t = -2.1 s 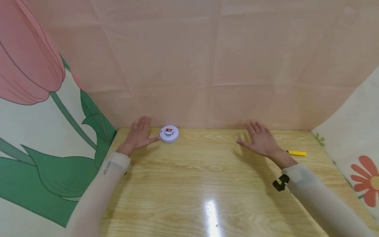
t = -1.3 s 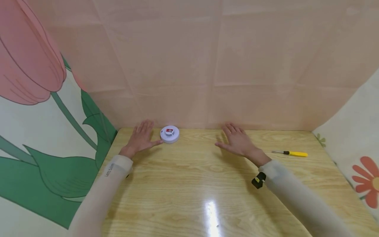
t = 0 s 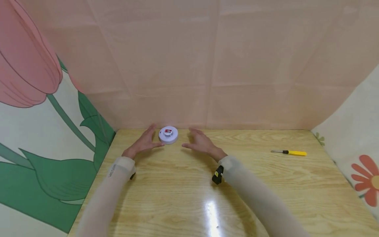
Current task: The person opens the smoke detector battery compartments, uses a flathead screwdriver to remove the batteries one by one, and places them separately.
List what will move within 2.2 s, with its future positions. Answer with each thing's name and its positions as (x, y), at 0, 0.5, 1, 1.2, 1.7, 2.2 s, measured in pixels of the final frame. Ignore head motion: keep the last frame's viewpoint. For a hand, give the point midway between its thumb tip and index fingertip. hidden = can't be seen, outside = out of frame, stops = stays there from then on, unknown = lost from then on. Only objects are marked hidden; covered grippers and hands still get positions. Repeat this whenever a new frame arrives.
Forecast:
right hand: (193, 136) (186, 136) (181, 136) stops

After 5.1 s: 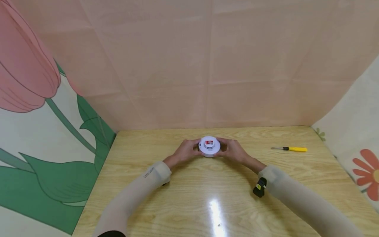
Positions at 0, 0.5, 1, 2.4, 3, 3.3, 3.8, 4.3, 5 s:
left hand: (211, 147) (211, 147) (212, 145) (211, 146) (211, 145) (210, 144) (211, 143) (213, 142) (213, 138)
right hand: (221, 147) (222, 148) (223, 144) (222, 139) (221, 142) stops

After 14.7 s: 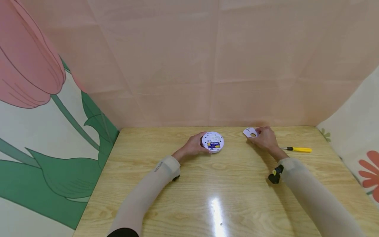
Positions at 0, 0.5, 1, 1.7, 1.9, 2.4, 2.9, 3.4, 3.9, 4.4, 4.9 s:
right hand: (259, 135) (259, 136) (259, 135) (261, 131) (264, 131) (273, 135) (283, 141) (290, 147) (294, 148) (296, 149) (298, 147)

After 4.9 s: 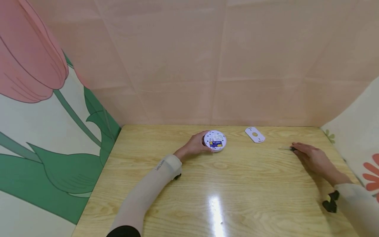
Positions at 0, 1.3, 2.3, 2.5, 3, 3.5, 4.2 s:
yellow-handled screwdriver: (295, 149) (290, 145) (276, 143) (273, 142) (264, 141) (256, 141) (248, 139)
right hand: (301, 148) (293, 145) (277, 143) (273, 142) (264, 142) (257, 142) (250, 140)

